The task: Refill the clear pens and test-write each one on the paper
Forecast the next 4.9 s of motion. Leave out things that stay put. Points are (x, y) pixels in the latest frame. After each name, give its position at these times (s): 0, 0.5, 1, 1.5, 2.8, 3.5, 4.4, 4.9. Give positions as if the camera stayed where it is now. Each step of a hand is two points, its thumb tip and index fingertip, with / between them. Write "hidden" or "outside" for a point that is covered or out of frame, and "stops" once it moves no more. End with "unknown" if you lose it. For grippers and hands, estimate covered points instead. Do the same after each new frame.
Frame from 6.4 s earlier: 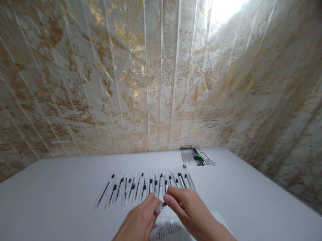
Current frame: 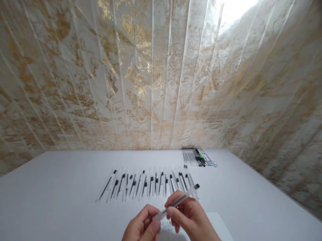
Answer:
clear pen with black end: (176, 202) (177, 198) (197, 182) (195, 186) (195, 186) (195, 186) (195, 186) hidden
clear pen barrel: (103, 186) (103, 186) (103, 186) (103, 186) hidden (169, 188) (170, 197) (154, 181)
black ink refill: (105, 188) (105, 188) (105, 188) (105, 188) hidden hidden (182, 173) hidden
black pen end cap: (115, 171) (115, 171) (115, 171) (115, 171) hidden (170, 207) (168, 219) (164, 189)
right hand: (167, 207)/(166, 210) (168, 202)/(167, 207) (199, 180)/(195, 175) (197, 177)/(193, 174) (200, 175)/(194, 173) (166, 175)/(165, 178) (205, 151)/(204, 160) (166, 193)/(164, 189)

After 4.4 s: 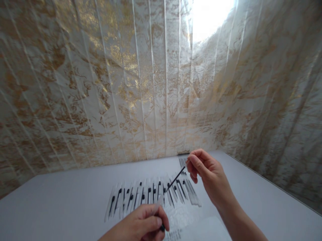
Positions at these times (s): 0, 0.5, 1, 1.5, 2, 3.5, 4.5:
clear pen barrel: (160, 203) (144, 190) (151, 197) (153, 202) (152, 206) (151, 204) (187, 184)
black pen end cap: (163, 228) (157, 198) (164, 184) (162, 193) hidden hidden (212, 180)
left hand: (164, 225)/(166, 230) (156, 190)/(158, 189) (160, 198)/(162, 207) (160, 206)/(163, 216) (159, 208)/(161, 218) (149, 208)/(158, 212) (160, 233)/(169, 236)
right hand: (189, 156)/(190, 163) (159, 201)/(158, 197) (168, 186)/(164, 186) (165, 195)/(161, 197) (158, 189)/(163, 205) (159, 190)/(166, 206) (178, 180)/(170, 192)

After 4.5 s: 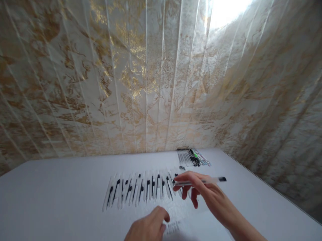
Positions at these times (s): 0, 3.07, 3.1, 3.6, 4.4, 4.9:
clear pen barrel: (199, 181) (193, 208) (192, 210) (167, 221) (197, 184) (198, 188)
black pen end cap: (222, 179) (223, 212) (222, 214) (181, 210) hidden hidden
left hand: (160, 225)/(169, 228) outside/(153, 196) (163, 240)/(153, 195) (164, 233)/(153, 195) (125, 179)/(126, 170) (107, 184)/(108, 180)
right hand: (184, 176)/(174, 186) (182, 215)/(183, 217) (181, 218)/(182, 221) (158, 239)/(155, 239) (197, 182)/(195, 180) (198, 180)/(193, 178)

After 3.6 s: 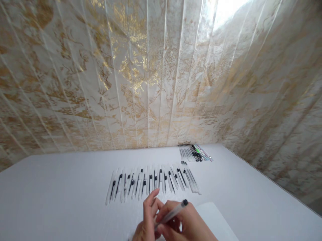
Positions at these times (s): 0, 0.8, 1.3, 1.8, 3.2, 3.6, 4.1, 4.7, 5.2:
clear pen barrel: (172, 214) (202, 177) (204, 183) stops
clear pen barrel: (110, 189) (110, 189) (110, 189) (110, 189) (96, 174) (107, 176) (110, 175) (164, 205) (168, 215)
black ink refill: (112, 191) (112, 191) (112, 191) hidden hidden hidden hidden hidden (189, 169)
clear pen cap: hidden hidden hidden hidden hidden hidden hidden (170, 201) (174, 213)
left hand: (167, 225)/(155, 189) (128, 173)/(128, 164) (109, 178)/(110, 174) (109, 177)/(113, 175) (98, 171)/(99, 177) (112, 179)/(118, 170) (116, 180)/(118, 175) (172, 205)/(171, 196) (174, 223)/(174, 211)
right hand: (161, 231)/(158, 230) (199, 176)/(197, 175) (200, 174)/(195, 172) (202, 164)/(196, 164) (205, 158)/(197, 157) (201, 160)/(191, 161) (195, 162)/(186, 163) (163, 180)/(162, 185) (207, 145)/(206, 153)

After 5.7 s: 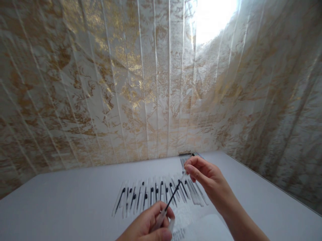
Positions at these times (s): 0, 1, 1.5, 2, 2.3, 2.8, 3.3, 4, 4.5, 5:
clear pen barrel: (155, 219) (147, 220) (156, 206) (156, 209) (158, 206) (157, 205) (155, 214) stops
black pen end cap: hidden hidden (162, 194) (162, 202) (161, 204) (160, 207) (159, 210) hidden hidden (158, 210)
clear pen cap: (159, 212) (141, 195) (160, 205) (161, 210) (161, 213) (160, 214) (156, 233) (157, 235) (158, 233) (156, 235)
right hand: (183, 167)/(186, 173) (156, 208)/(147, 208) (166, 198)/(167, 202) (165, 205)/(169, 213) (159, 203)/(174, 219) (157, 198)/(170, 214) (164, 211)/(160, 220) (157, 208)/(158, 225) (157, 204)/(160, 220) (162, 215)/(159, 218)

